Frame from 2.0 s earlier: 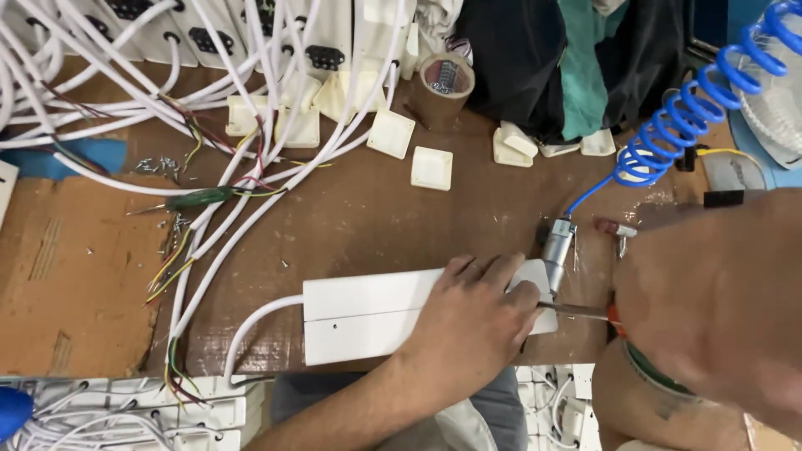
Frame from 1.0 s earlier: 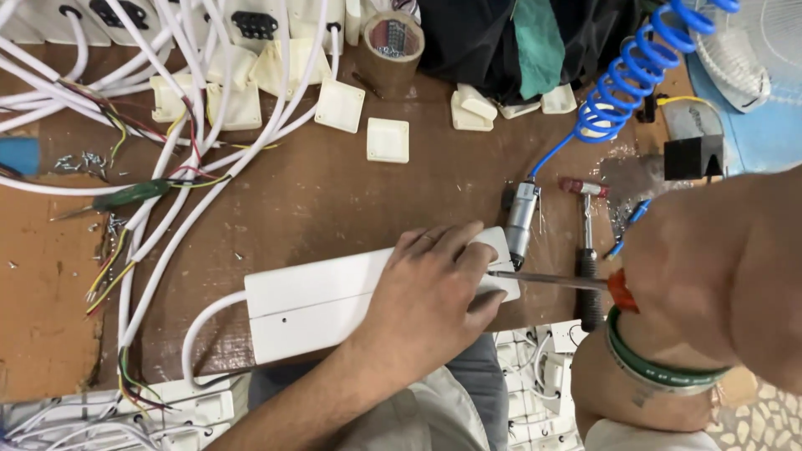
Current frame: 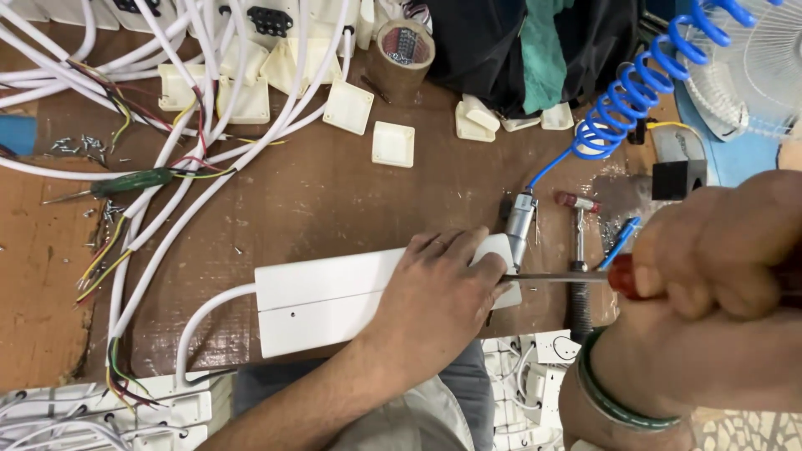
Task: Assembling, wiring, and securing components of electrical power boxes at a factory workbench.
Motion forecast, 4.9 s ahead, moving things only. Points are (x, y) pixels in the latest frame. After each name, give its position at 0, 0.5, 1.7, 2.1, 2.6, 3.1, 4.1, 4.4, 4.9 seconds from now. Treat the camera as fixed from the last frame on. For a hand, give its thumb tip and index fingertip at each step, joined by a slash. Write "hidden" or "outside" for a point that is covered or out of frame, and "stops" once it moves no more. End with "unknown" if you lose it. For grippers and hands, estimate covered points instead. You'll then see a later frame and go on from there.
red-handled screwdriver: (617, 277) (598, 279) (603, 272) (639, 294) (706, 336) (711, 314) (698, 330) (719, 340) (766, 363)
left hand: (496, 293)/(489, 272) (498, 296)/(489, 277) (566, 295)/(564, 249) (576, 296)/(560, 283) (587, 287)/(582, 263) (569, 283)/(576, 265) (554, 295)/(565, 274) (541, 311)/(562, 294) (521, 297)/(546, 267)
right hand: (742, 251)/(734, 274) outside outside/(686, 232) outside outside/(758, 277) outside/(733, 242) outside/(740, 260) outside outside/(711, 290)

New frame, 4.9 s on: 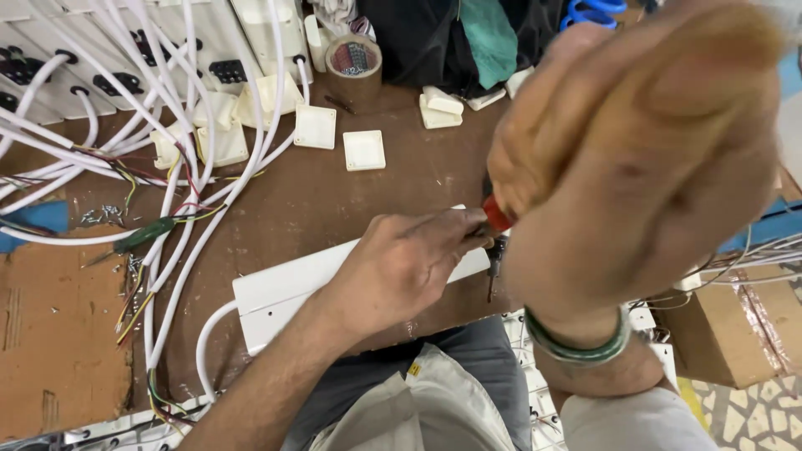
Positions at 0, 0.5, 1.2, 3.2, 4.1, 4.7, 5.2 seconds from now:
white metal power box with cable: (361, 279) (361, 279) (350, 272) (362, 237) (363, 226) stops
red-handled screwdriver: (495, 215) (484, 195) (475, 178) (612, 283) (418, 307) (635, 283) (538, 237)
left hand: (462, 252)/(477, 217) (465, 252)/(471, 235) (457, 234)/(461, 217) (198, 270)/(234, 226) (180, 322)/(171, 303) (226, 297)/(226, 285) (173, 300)/(167, 287)
right hand: (539, 169)/(476, 173) (727, 65)/(614, 218) (669, 40)/(621, 86) (665, 274)/(681, 286) (469, 290)/(467, 283) (727, 302)/(681, 293) (520, 244)/(550, 228)

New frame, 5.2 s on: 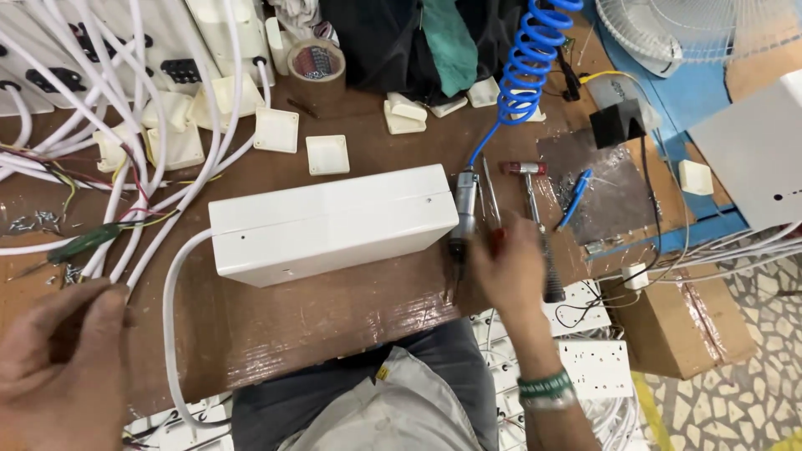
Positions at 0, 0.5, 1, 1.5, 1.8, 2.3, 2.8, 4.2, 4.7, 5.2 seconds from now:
white metal power box with cable: (333, 225) (333, 225) (333, 225) (333, 225) (333, 225) (333, 225) (333, 225) (328, 194) stops
red-handled screwdriver: (495, 225) (453, 223) (376, 219) stops
silver pneumatic screwdriver: (464, 213) (502, 196) (525, 199) (514, 180) (515, 188) (508, 185) (374, 71) (386, 110) (381, 90) (396, 102)
small screw: hidden hidden (329, 317) (324, 308) (315, 305) (275, 320) (187, 234) (90, 229) (108, 230) (122, 231)
left hand: (116, 297)/(109, 284) (323, 342)/(327, 331) (320, 327)/(327, 313) (314, 324)/(323, 308) (310, 318)/(315, 303) (298, 319)/(264, 279) (235, 229)/(151, 182) (264, 217)/(196, 178) stops
right hand: (479, 233)/(506, 217) (510, 224)/(482, 215) (458, 220)/(430, 203) (437, 199)/(408, 190) (428, 210)/(402, 195) (401, 208)/(378, 184) (186, 136)/(184, 96) (131, 191)/(122, 148) (148, 175)/(132, 137) (172, 185)/(169, 159)

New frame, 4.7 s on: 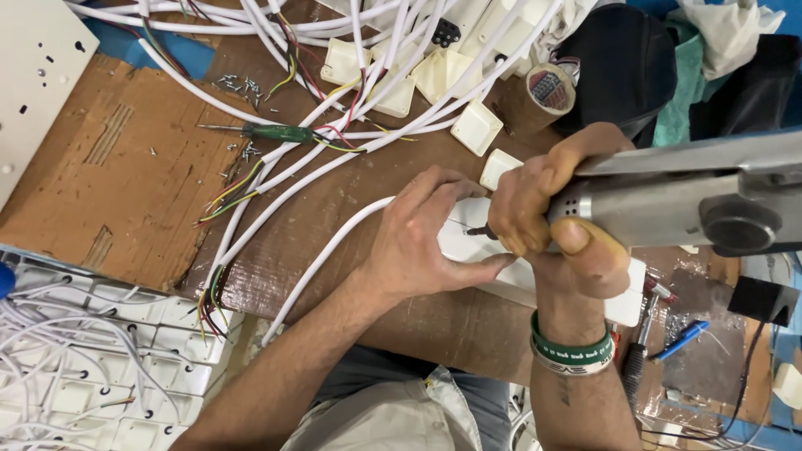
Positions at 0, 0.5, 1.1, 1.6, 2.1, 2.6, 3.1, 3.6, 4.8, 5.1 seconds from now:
white metal power box with cable: (526, 257) (527, 258) (525, 257) (522, 258) (520, 257) (521, 255) (530, 272) (537, 297) (443, 372) (441, 371)
silver pneumatic screwdriver: (658, 210) (660, 228) (667, 233) (663, 234) (663, 230) (662, 212) (629, 184) (738, 295) (570, 330) (570, 330)
left hand: (503, 254)/(476, 191) (500, 255)/(473, 191) (500, 253)/(472, 189) (502, 253)/(473, 189) (502, 253)/(472, 190) (504, 253)/(476, 191) (502, 251)/(481, 192) (460, 238)/(471, 217) (376, 360)/(374, 281) (383, 377)/(366, 257)
right hand: (570, 229)/(557, 178) (573, 246)/(557, 207) (575, 250)/(562, 194) (568, 242)/(561, 193) (566, 243)/(560, 196) (564, 235)/(559, 180) (557, 214)/(558, 157) (750, 313)/(739, 292) (480, 419)/(515, 350) (475, 411)/(511, 343)

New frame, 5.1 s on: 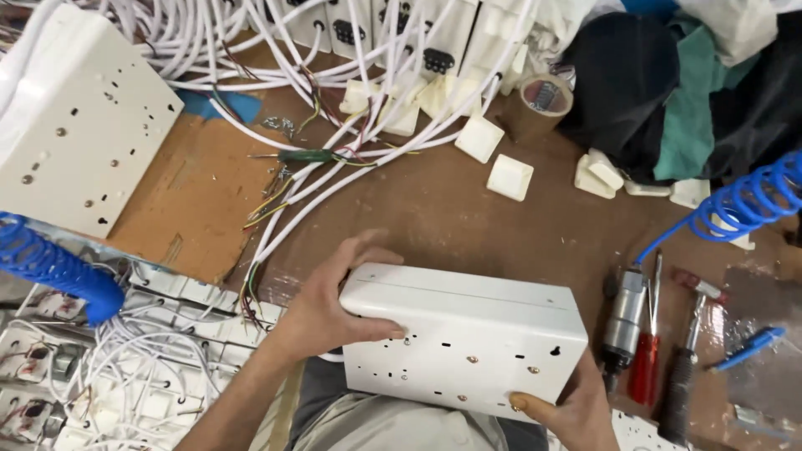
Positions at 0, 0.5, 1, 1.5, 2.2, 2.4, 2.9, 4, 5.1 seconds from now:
white metal power box with cable: (461, 341) (452, 337) (493, 253) (487, 253) (466, 249) (476, 268) (447, 231) (449, 223) (449, 223)
cream square plastic cover: (509, 177) (509, 177) (509, 177) (509, 177) (509, 177) (509, 177) (509, 177) (602, 309) (489, 200)
left hand: (397, 335)/(377, 232) (411, 299)/(387, 235) (419, 385)/(439, 244) (481, 301)/(427, 214) (447, 297)/(472, 234) (453, 322)/(484, 305) (436, 313)/(457, 276) (525, 396)/(526, 340) (500, 236)/(477, 206)
right hand: (511, 393)/(548, 326) (521, 360)/(547, 321) (532, 329)/(485, 304) (446, 344)/(415, 303) (612, 318)/(523, 295) (576, 288)/(539, 263) (519, 311)/(576, 231) (609, 322)/(603, 285) (612, 289)/(607, 277)

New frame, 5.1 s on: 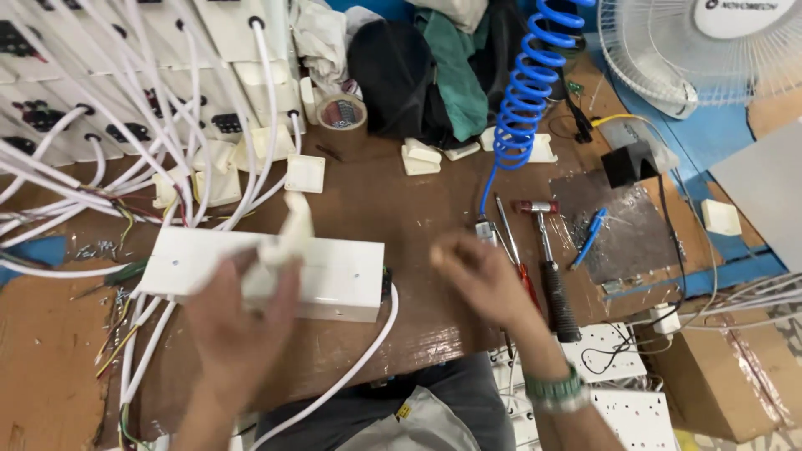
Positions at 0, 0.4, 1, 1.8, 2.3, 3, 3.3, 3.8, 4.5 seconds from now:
cream square plastic cover: (288, 233) (227, 203) (168, 176) (172, 179) (193, 171) (226, 194) (237, 203) (228, 204) (235, 181)
bunch of small screws: hidden hidden hidden hidden (331, 104) (408, 198) (423, 211) (417, 221) (417, 221)
left hand: (300, 264)/(265, 248) (262, 220)/(239, 204) (252, 211)/(224, 203) (256, 215)/(228, 210) (262, 213)/(236, 204) (266, 219)/(243, 212) (267, 216)/(243, 213) (264, 214)/(238, 207) (261, 210)/(238, 204)
right hand: (435, 255)/(431, 246) (296, 137)/(312, 111) (302, 93)/(332, 105) (337, 118)/(329, 121) (340, 103)/(327, 98) (409, 202)/(403, 198) (426, 217)/(419, 211) (432, 214)/(418, 210) (427, 236)/(426, 225)

